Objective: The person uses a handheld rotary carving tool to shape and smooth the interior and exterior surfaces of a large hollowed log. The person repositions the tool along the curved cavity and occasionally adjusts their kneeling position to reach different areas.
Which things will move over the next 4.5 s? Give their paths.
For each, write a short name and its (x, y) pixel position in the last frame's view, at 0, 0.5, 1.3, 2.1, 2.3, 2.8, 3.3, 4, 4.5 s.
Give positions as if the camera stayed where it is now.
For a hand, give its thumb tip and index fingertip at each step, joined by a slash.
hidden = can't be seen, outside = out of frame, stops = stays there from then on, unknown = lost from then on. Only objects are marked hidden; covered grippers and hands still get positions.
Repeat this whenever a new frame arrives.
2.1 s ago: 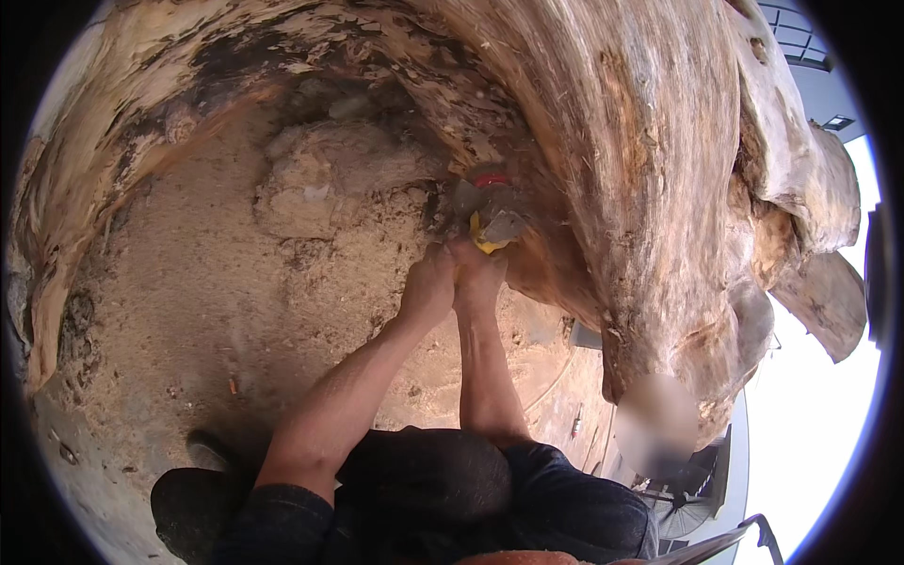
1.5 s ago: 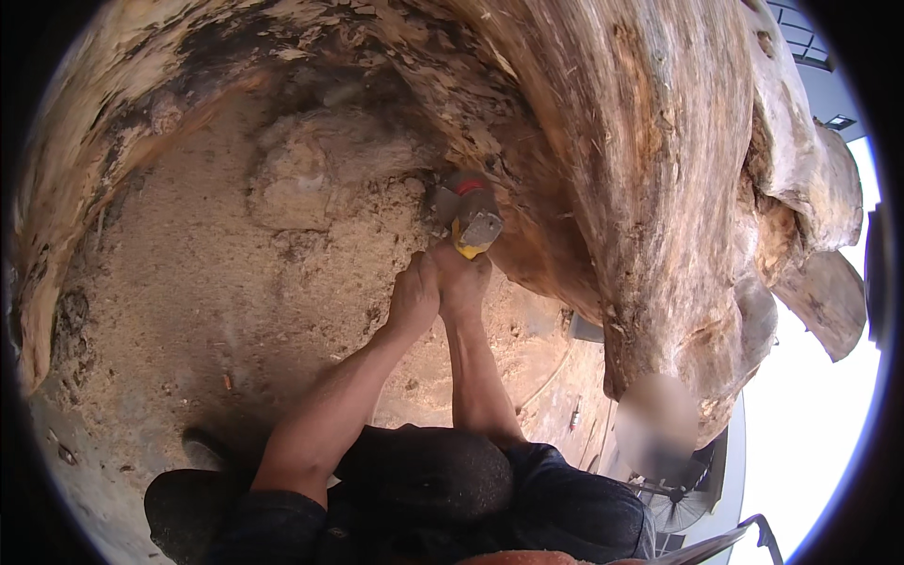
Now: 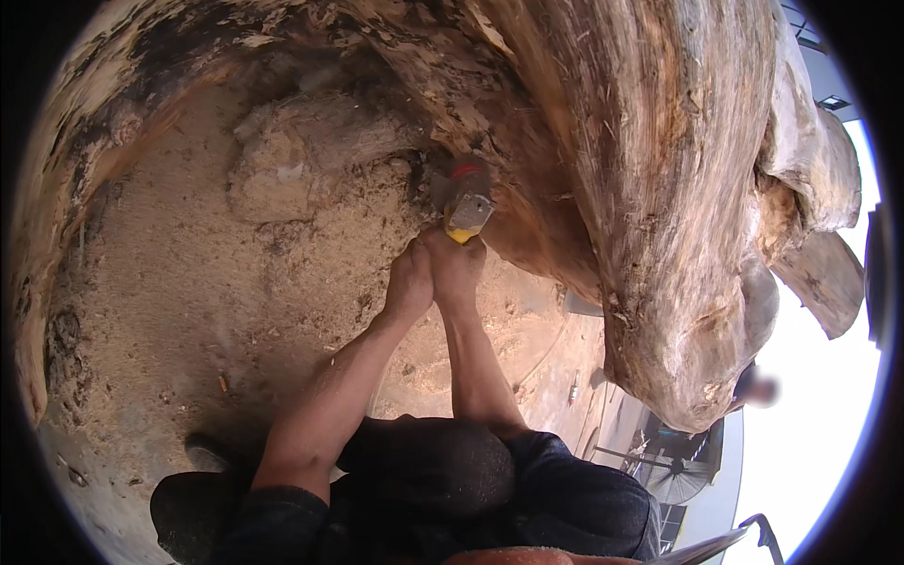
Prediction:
yellow and gray angle grinder: (465, 218) (472, 224) (493, 231) (497, 246) (485, 234) (500, 250) (506, 246) (490, 228) (472, 219)
left hand: (426, 245)/(433, 245) (431, 247)/(440, 252) (444, 245)/(446, 248) (451, 265)/(453, 256) (442, 258)/(444, 255) (453, 276)/(450, 269) (459, 270)/(456, 266) (444, 259)/(440, 247) (433, 260)/(427, 250)
right hand: (432, 231)/(437, 233) (440, 238)/(445, 240) (454, 235)/(458, 235) (458, 251)/(460, 250) (451, 250)/(454, 248) (462, 255)/(464, 259) (464, 251)/(468, 257) (447, 239)/(452, 239) (434, 234)/(440, 234)

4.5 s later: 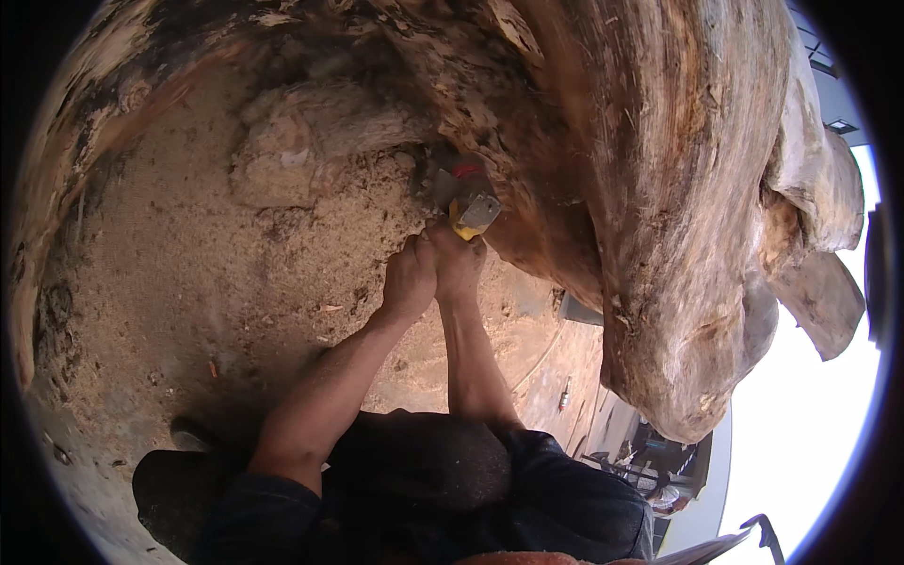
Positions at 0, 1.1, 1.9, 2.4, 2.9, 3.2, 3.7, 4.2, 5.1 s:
yellow and gray angle grinder: (473, 216) (456, 206) (464, 213) (478, 221) (467, 216) (473, 220) (505, 235) (529, 221) (525, 178)
left hand: (432, 255)/(426, 245) (414, 233)/(426, 249) (426, 241)/(428, 248) (431, 245)/(433, 250) (425, 239)/(430, 248) (435, 255)/(431, 245) (456, 260)/(453, 257) (477, 236)/(476, 243) (474, 196)/(478, 214)
right hand: (435, 229)/(440, 229) (422, 220)/(429, 219) (427, 228)/(432, 232) (435, 233)/(440, 238) (427, 234)/(434, 237) (433, 241)/(442, 240) (464, 238)/(468, 243) (492, 219)/(496, 214) (493, 180)/(501, 171)

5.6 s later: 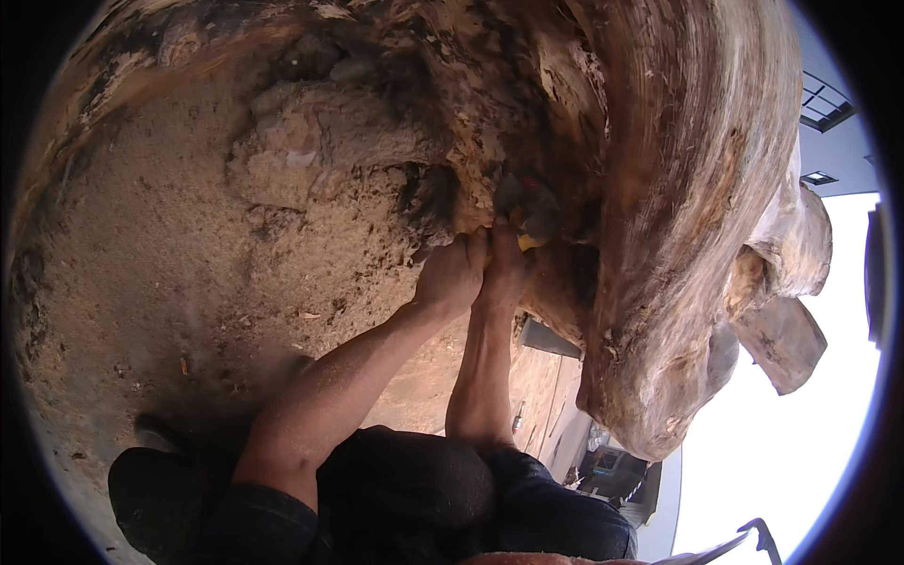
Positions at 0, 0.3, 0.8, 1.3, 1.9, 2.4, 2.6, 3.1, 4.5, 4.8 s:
yellow and gray angle grinder: (531, 223) (532, 214) (550, 225) (550, 222) (536, 204) (551, 223) (546, 213) (554, 222) (535, 202) (546, 219)
left hand: (485, 242)/(471, 253) (477, 226)/(472, 230) (487, 261)/(487, 231) (493, 243)/(490, 233) (477, 211)/(478, 225) (494, 235)/(490, 242) (487, 222)/(484, 241) (492, 235)/(485, 247) (474, 208)/(478, 208) (485, 229)/(481, 236)
right hand: (498, 220)/(506, 209) (496, 209)/(504, 195) (513, 216)/(512, 210) (509, 213)/(510, 205) (500, 199)/(511, 193) (512, 214)/(513, 208) (500, 211)/(508, 201) (511, 210)/(516, 202) (491, 193)/(511, 179) (499, 214)/(508, 205)

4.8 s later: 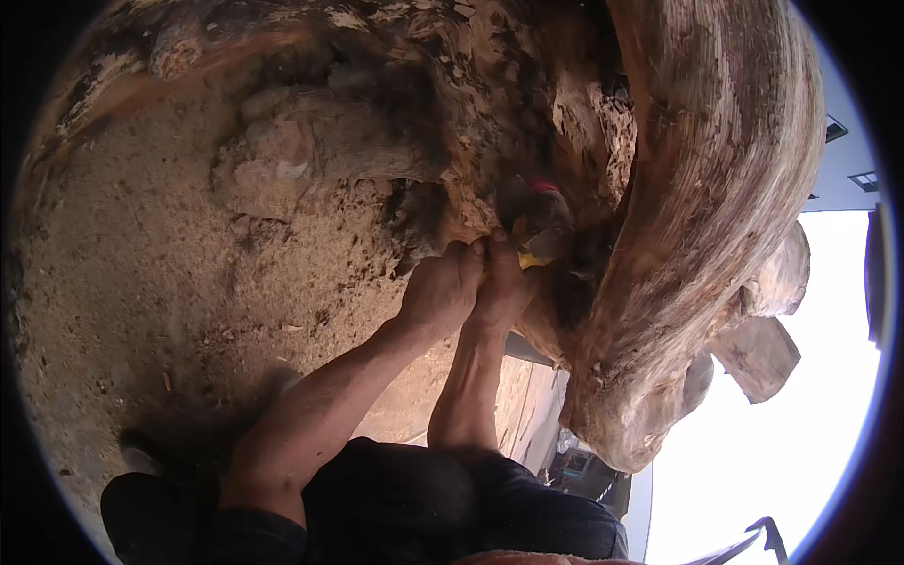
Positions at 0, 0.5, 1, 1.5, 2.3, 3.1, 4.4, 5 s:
yellow and gray angle grinder: (535, 242) (549, 245) (559, 263) (555, 257) (524, 260) (547, 271) (528, 274) (521, 238)
left hand: (476, 251)/(470, 256) (494, 253)/(483, 266) (503, 278)/(495, 271) (499, 275)/(492, 265) (468, 289)/(468, 272) (495, 291)/(496, 283) (499, 310)/(494, 290) (497, 280)/(492, 252)
right hand: (489, 236)/(497, 225) (505, 243)/(508, 234) (527, 256)/(515, 244) (521, 251)/(517, 238) (496, 257)/(489, 251) (514, 264)/(523, 262) (479, 263)/(518, 264) (467, 237)/(510, 236)

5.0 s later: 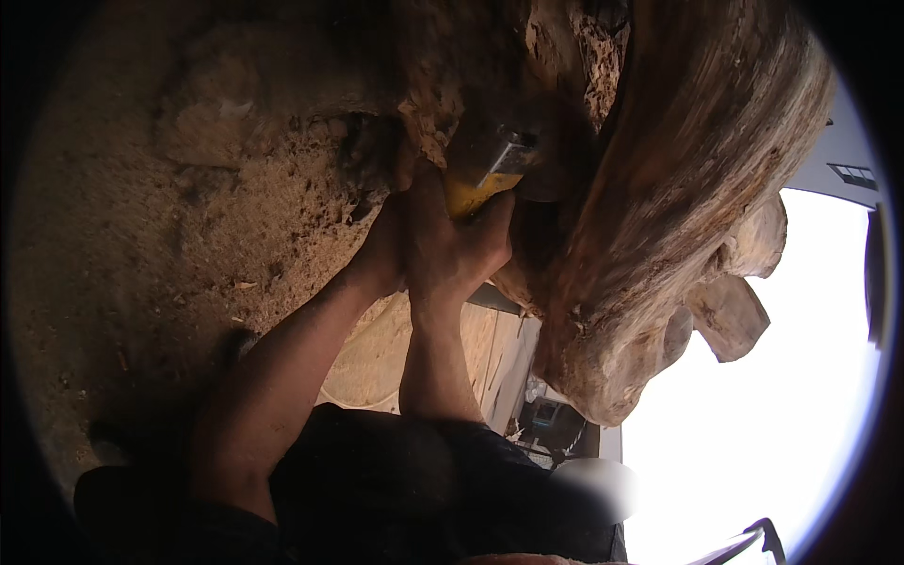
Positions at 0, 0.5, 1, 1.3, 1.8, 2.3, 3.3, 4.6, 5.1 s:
yellow and gray angle grinder: (489, 169) (490, 186) (481, 165) (501, 226) (502, 233) (494, 240) (503, 248) (498, 275) (482, 207)
left hand: (462, 216)/(455, 187) (463, 238)/(459, 212) (460, 221)/(455, 187) (459, 252)/(459, 247) (462, 262)/(453, 266) (453, 264)/(442, 257) (457, 282)/(448, 272) (447, 293)/(440, 286) (433, 231)/(425, 224)
right hand: (428, 165)/(476, 165) (428, 180)/(470, 186) (428, 172)/(472, 179) (456, 222)/(479, 224) (463, 232)/(484, 229) (454, 238)/(462, 237) (461, 248)/(469, 249) (456, 262)/(463, 266) (441, 207)/(441, 205)

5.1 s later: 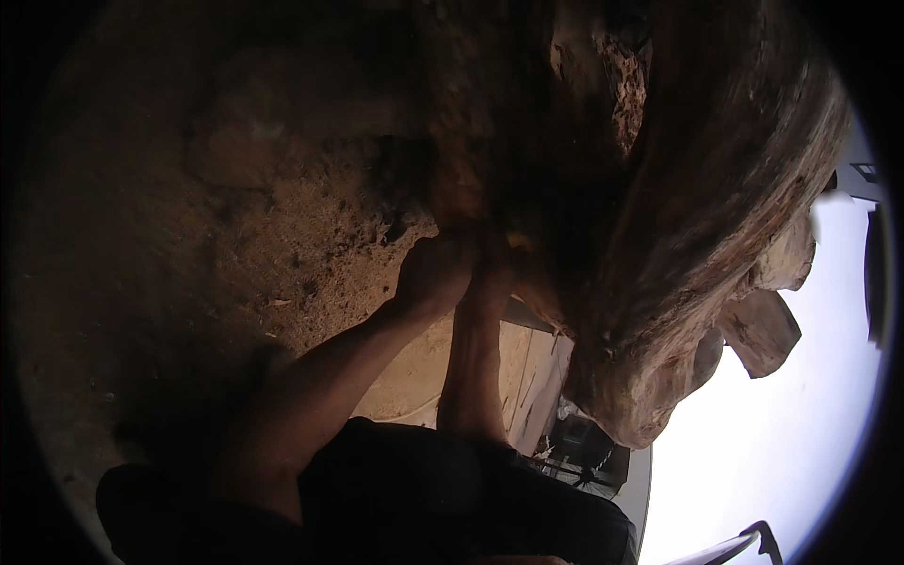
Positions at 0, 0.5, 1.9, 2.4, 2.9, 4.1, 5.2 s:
yellow and gray angle grinder: (514, 230) (486, 189) (480, 201) (476, 181) (498, 154) (482, 128) (465, 133)
left hand: (467, 254)/(458, 247) (437, 213)/(428, 220) (422, 230)/(418, 224) (417, 204)/(408, 197) (428, 167)/(426, 173) (407, 145)/(412, 169) (400, 154)/(400, 164)
right hand: (474, 230)/(474, 227) (448, 193)/(450, 182) (449, 199)/(465, 182) (432, 184)/(446, 168) (453, 153)/(456, 145) (431, 138)/(435, 137) (417, 148)/(419, 147)

